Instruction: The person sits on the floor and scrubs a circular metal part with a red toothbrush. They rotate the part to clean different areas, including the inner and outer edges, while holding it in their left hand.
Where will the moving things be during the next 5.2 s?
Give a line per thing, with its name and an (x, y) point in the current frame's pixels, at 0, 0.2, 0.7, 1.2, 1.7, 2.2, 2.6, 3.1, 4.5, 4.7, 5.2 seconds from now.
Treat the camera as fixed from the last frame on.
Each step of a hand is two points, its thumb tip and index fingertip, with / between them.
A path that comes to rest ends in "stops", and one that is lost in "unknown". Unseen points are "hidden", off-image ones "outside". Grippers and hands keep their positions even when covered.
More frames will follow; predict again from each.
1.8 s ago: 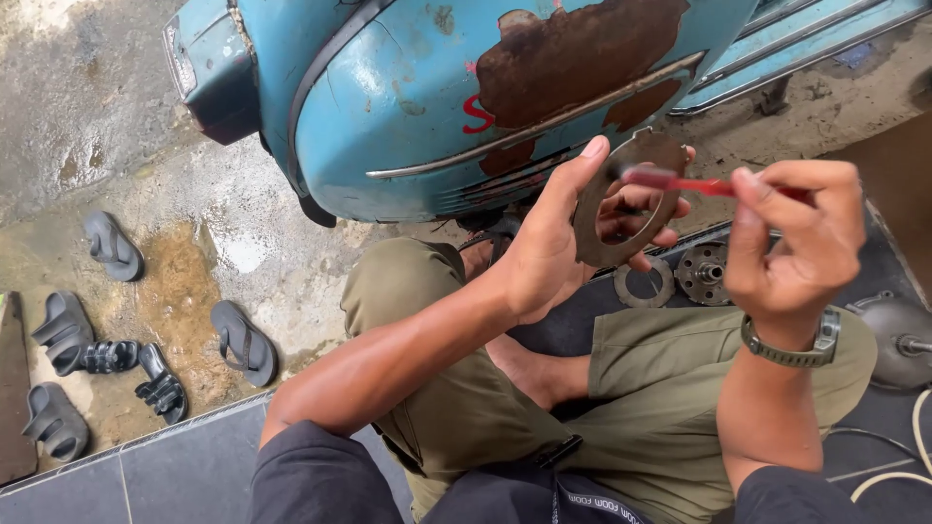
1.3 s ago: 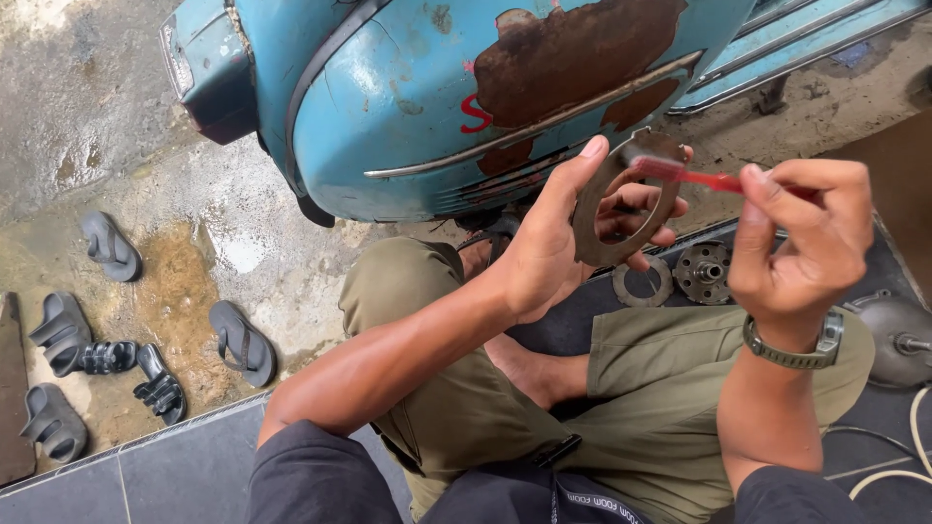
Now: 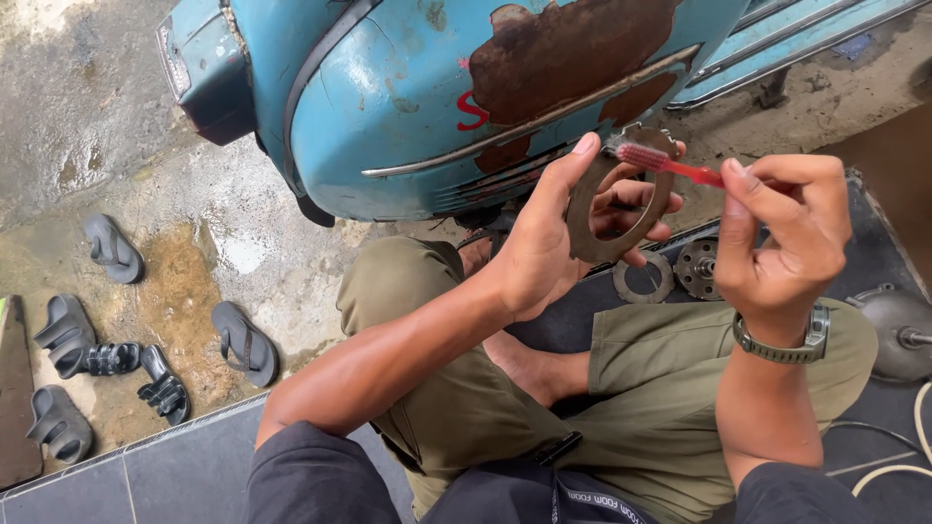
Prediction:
flat metal clutch ring: (622, 195) (619, 191) (603, 171) (576, 153) (589, 161) (596, 163) (606, 167) (609, 178) (611, 178) (609, 178) (603, 176)
red toothbrush: (703, 175) (674, 197) (660, 219) (684, 209) (661, 218) (665, 214) (657, 223) (676, 211) (686, 211) (706, 196) (700, 201)
left hand: (578, 142)/(673, 165) (576, 140)/(659, 151) (544, 118)/(659, 122) (516, 112)/(627, 99) (531, 118)/(641, 106) (539, 123)/(651, 104) (556, 132)/(658, 111) (560, 137)/(663, 122) (562, 138)/(663, 121) (560, 137)/(665, 139) (557, 137)/(656, 132)
right hand: (729, 185)/(723, 170) (702, 201)/(694, 189) (692, 221)/(679, 211) (715, 204)/(709, 198) (691, 218)/(681, 207) (671, 210)/(690, 194) (661, 221)/(679, 208) (677, 210)/(693, 199) (674, 211)/(700, 199) (698, 194)/(726, 186) (691, 200)/(720, 191)

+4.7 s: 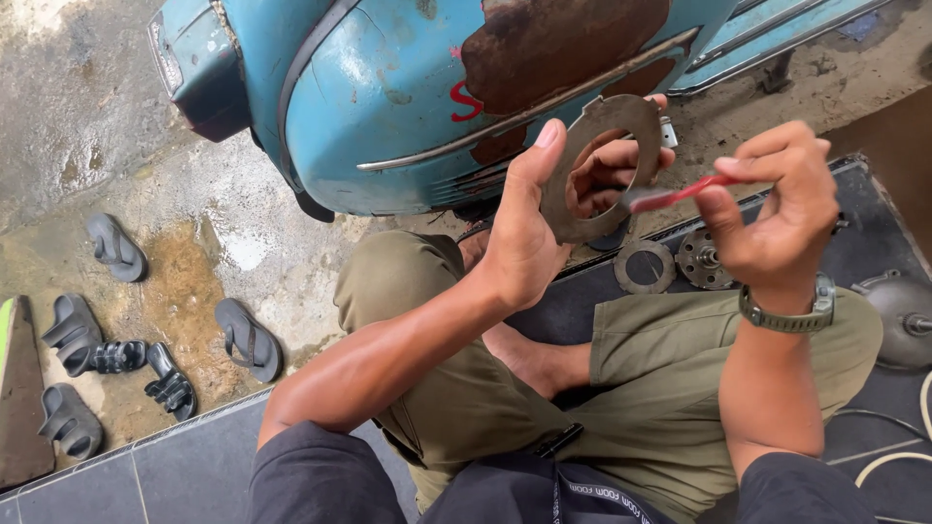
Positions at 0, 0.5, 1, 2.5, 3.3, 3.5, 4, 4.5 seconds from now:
red toothbrush: (703, 183) (697, 189) (701, 183) (704, 182) (720, 176) (711, 175) (748, 153) (706, 172)
left hand: (548, 129)/(657, 126) (545, 129)/(647, 120) (548, 130)/(646, 128) (566, 134)/(654, 128) (560, 130)/(653, 129) (558, 134)/(635, 159) (552, 128)/(649, 129) (561, 132)/(638, 167)
right hand: (695, 182)/(723, 173) (687, 189)/(718, 178) (692, 179)/(722, 170) (698, 182)/(722, 171) (710, 175)/(742, 165) (702, 176)/(730, 165) (750, 156)/(767, 148) (701, 171)/(703, 160)

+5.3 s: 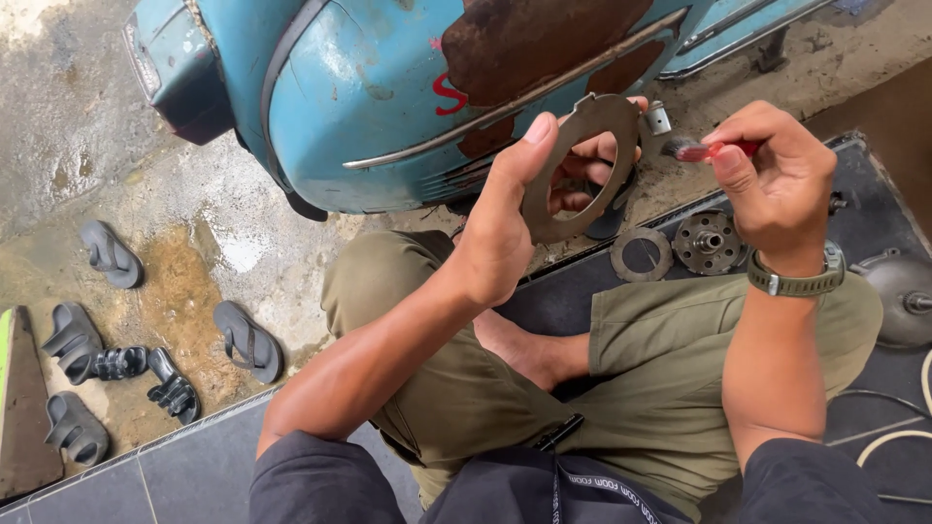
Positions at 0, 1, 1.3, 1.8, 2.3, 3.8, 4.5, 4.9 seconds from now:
flat metal clutch ring: (580, 167) (595, 175) (596, 172) (606, 176) (599, 175) (592, 168) (604, 190) (619, 201)
red toothbrush: (719, 150) (684, 175) (684, 173) (676, 185) (694, 167) (681, 172) stops
left hand: (540, 126)/(636, 130) (554, 128)/(627, 160) (553, 128)/(632, 153) (563, 136)/(644, 155) (560, 132)/(644, 117) (556, 130)/(633, 102) (581, 160)/(646, 129) (599, 171)/(655, 166)
right hand: (713, 151)/(716, 143) (672, 171)/(676, 159) (690, 176)/(679, 157) (675, 187)/(671, 171) (688, 162)/(682, 154) (669, 175)/(672, 160) (670, 177)/(682, 168) (675, 175)/(689, 172)

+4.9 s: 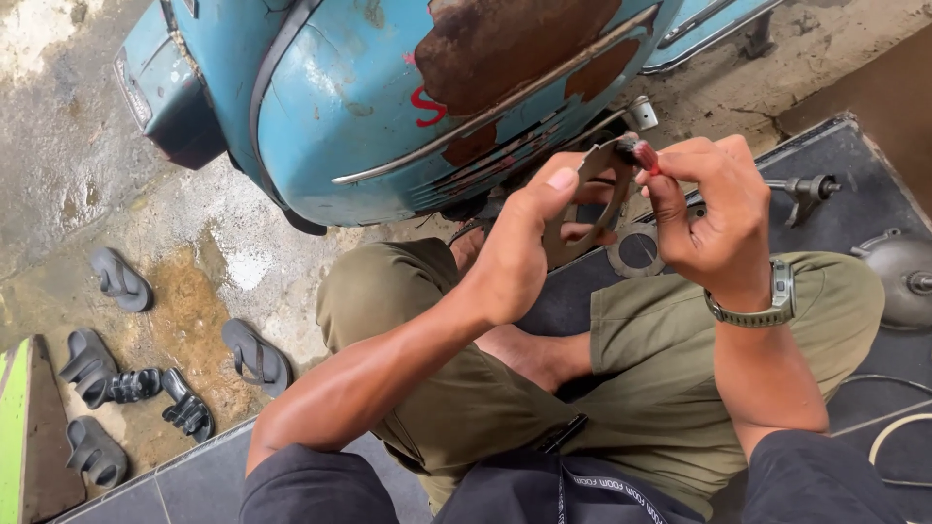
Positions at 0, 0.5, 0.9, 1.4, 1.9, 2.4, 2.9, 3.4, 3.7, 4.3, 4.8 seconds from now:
flat metal clutch ring: (587, 202) (572, 190) (562, 181) (568, 187) (580, 198) (572, 190) (576, 198) (594, 220) (593, 223) (583, 207) (590, 212)
red toothbrush: (655, 170) (650, 170) (686, 161) (649, 175) (649, 173) (681, 161) (656, 165) (653, 173) (646, 180) (697, 141) (668, 152)
left hand: (563, 174)/(620, 165) (540, 160)/(609, 133) (523, 148)/(601, 107) (533, 157)/(594, 124) (555, 164)/(609, 147) (533, 151)/(600, 137) (544, 160)/(600, 145) (576, 179)/(622, 174) (577, 182)/(622, 178) (546, 160)/(612, 156) (568, 175)/(619, 160)
right hand: (644, 172)/(656, 168) (641, 174)/(653, 168) (680, 163)/(688, 156) (641, 177)/(645, 170) (643, 177)/(645, 168) (671, 163)/(682, 155) (642, 163)/(647, 155) (642, 165)/(645, 154) (638, 169)/(635, 158) (696, 131)/(688, 123) (663, 141)/(659, 133)

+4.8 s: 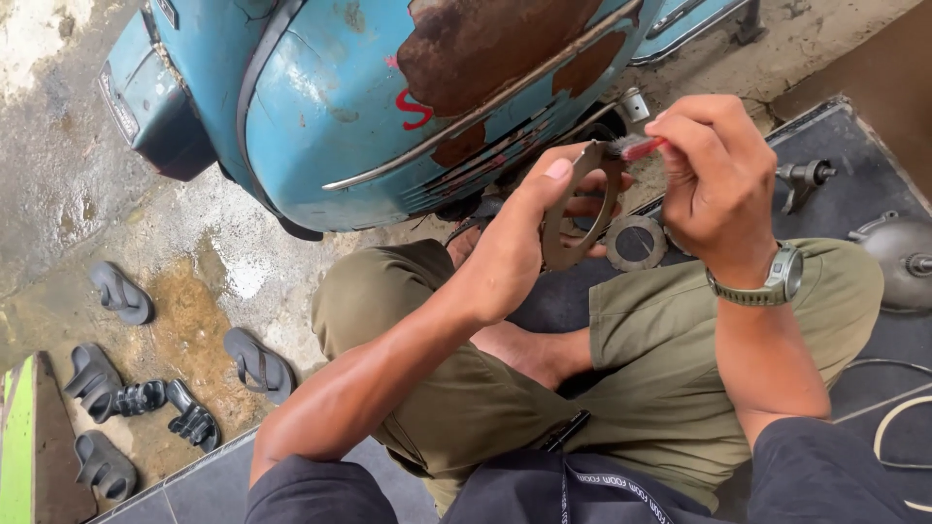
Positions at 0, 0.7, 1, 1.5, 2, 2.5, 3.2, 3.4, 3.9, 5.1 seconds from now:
flat metal clutch ring: (581, 205) (588, 214) (589, 217) (585, 205) (590, 210) (593, 216) (600, 215) (588, 196) (584, 196) (580, 192)
red toothbrush: (660, 141) (656, 150) (652, 158) (658, 151) (661, 150) (655, 165) (677, 156) (681, 153) (655, 160) (672, 150)
left hand: (556, 169)/(610, 151) (573, 173)/(621, 166) (575, 176)/(620, 166) (557, 163)/(620, 147) (563, 165)/(624, 153) (578, 173)/(630, 160) (577, 176)/(630, 156) (544, 152)/(616, 133) (547, 156)/(610, 121) (522, 142)/(622, 144)
right hand: (654, 130)/(649, 122) (649, 137)/(646, 131) (644, 140)/(645, 135) (655, 145)/(649, 132) (667, 143)/(653, 130) (651, 154)/(644, 142) (673, 145)/(668, 133) (680, 149)/(678, 131) (653, 155)/(670, 154) (663, 146)/(675, 134)

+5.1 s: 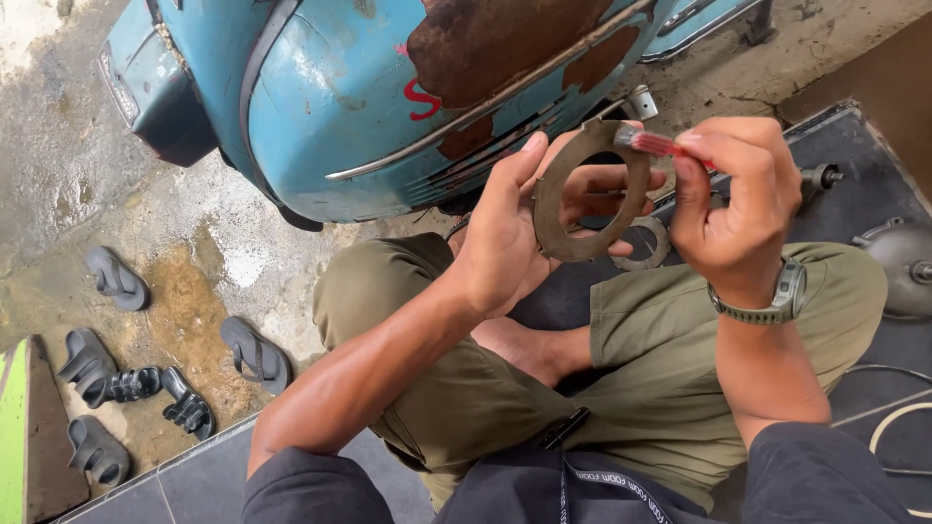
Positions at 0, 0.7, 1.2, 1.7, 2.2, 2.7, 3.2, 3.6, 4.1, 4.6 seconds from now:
flat metal clutch ring: (591, 191) (604, 209) (608, 205) (597, 195) (612, 208) (618, 210) (602, 192) (613, 202) (619, 205) (622, 205)
red toothbrush: (686, 151) (678, 150) (704, 156) (700, 142) (674, 157) (671, 162) (711, 144) (676, 154) (679, 157) (696, 137)
left hand: (535, 139)/(635, 144) (578, 167)/(635, 155) (575, 155)/(648, 167) (553, 147)/(633, 143) (586, 169)/(646, 149) (594, 172)/(652, 157) (553, 140)/(640, 141) (577, 163)/(644, 138) (589, 167)/(656, 150) (592, 173)/(652, 154)
right hand: (677, 147)/(690, 135) (684, 141)/(686, 133) (707, 138)/(717, 134) (692, 128)/(704, 122) (671, 142)/(681, 137) (671, 146)/(675, 140) (715, 130)/(724, 124) (677, 135)/(684, 134) (678, 138)/(688, 136) (695, 125)/(703, 119)

